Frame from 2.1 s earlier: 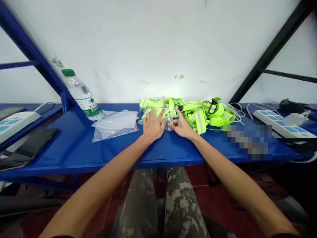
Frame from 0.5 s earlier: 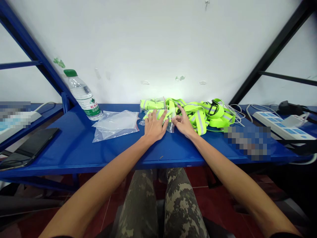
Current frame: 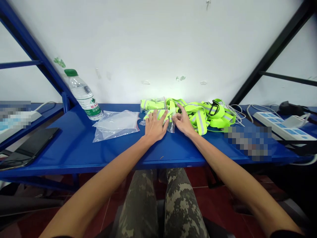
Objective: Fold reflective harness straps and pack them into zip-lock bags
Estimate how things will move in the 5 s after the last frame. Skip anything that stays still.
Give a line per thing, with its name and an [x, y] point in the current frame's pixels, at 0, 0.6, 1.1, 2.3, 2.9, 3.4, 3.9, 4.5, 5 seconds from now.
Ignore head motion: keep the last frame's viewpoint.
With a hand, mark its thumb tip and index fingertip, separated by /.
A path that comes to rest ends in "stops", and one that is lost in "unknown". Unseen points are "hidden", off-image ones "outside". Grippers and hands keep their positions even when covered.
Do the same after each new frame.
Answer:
right hand: [172, 116]/[176, 104] [172, 111]/[175, 103] [172, 108]/[175, 116] [168, 130]/[175, 132] [171, 122]/[175, 124] [166, 111]/[169, 114] [165, 107]/[167, 113] [166, 108]/[167, 113] [163, 107]/[165, 115]

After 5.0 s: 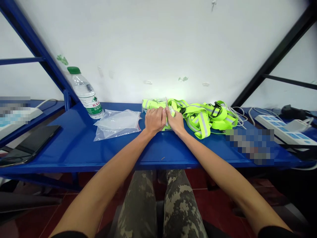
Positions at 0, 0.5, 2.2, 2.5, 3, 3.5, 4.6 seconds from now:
zip-lock bag with folded harness: [164, 120] [166, 117] [164, 92] [154, 98] [154, 98] [159, 98] [159, 98]
neon reflective harness with black buckle: [179, 106] [179, 106] [179, 106] [179, 106] [179, 106] [176, 104] [165, 100]
left hand: [165, 111]/[163, 113] [163, 107]/[162, 113] [147, 102]/[150, 105] [155, 108]/[155, 108] [157, 110]/[158, 110] [159, 113]/[159, 111] [164, 105]/[155, 102]
right hand: [166, 108]/[167, 115] [170, 105]/[171, 110] [169, 88]/[174, 86] [154, 99]/[158, 91] [157, 109]/[158, 99] [176, 113]/[176, 107] [170, 106]/[170, 103]

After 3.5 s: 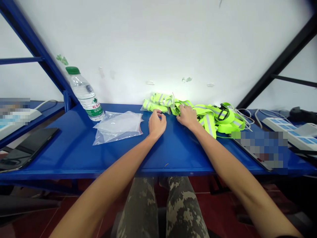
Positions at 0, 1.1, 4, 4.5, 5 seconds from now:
neon reflective harness with black buckle: [181, 107] [170, 105] [182, 78] [170, 107] [180, 109]
left hand: [162, 115]/[162, 113] [168, 108]/[158, 104] [164, 109]/[158, 101] [160, 101]/[158, 102] [143, 99]/[141, 102]
right hand: [180, 115]/[180, 109] [175, 109]/[174, 106] [187, 68]/[186, 69] [180, 92]/[179, 96] [224, 83]/[221, 80]

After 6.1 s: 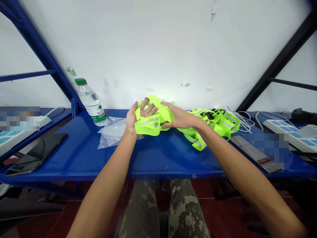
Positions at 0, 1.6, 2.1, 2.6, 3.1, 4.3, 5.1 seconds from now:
neon reflective harness with black buckle: [155, 117] [165, 98] [167, 109] [177, 95] [170, 124] [164, 120] [160, 132]
left hand: [140, 101]/[149, 99] [175, 77]/[169, 83] [172, 107]/[169, 109] [156, 92]/[160, 97] [159, 94]/[159, 111] [150, 103]/[151, 98] [173, 158]/[172, 143]

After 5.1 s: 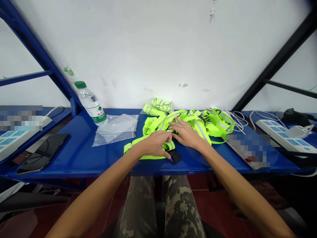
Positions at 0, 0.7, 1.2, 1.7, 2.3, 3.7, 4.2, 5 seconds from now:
neon reflective harness with black buckle: [158, 134] [158, 133] [166, 95] [167, 112] [162, 125] [158, 127] [165, 120] [168, 116]
left hand: [169, 158]/[169, 144] [169, 137]/[165, 133] [104, 24]/[101, 35] [103, 61]/[106, 68] [158, 111]/[154, 110] [153, 112]/[149, 116] [141, 112]/[136, 109] [139, 101]/[138, 103]
right hand: [171, 134]/[168, 131] [177, 146]/[174, 135] [208, 54]/[208, 55] [201, 66]/[203, 61] [172, 107]/[173, 110] [180, 130]/[190, 125] [200, 110]/[208, 110] [199, 109]/[202, 111]

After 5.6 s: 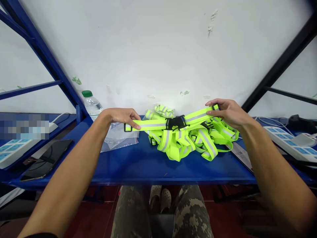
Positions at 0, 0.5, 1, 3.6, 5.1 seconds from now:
neon reflective harness with black buckle: [173, 135] [166, 124] [167, 130] [167, 123] [175, 130]
left hand: [138, 130]/[139, 126] [139, 105]/[136, 102] [161, 105]/[159, 90] [165, 88]/[159, 90] [145, 126]/[140, 127]
right hand: [205, 113]/[206, 107] [195, 121]/[198, 124] [158, 119]/[169, 120] unknown

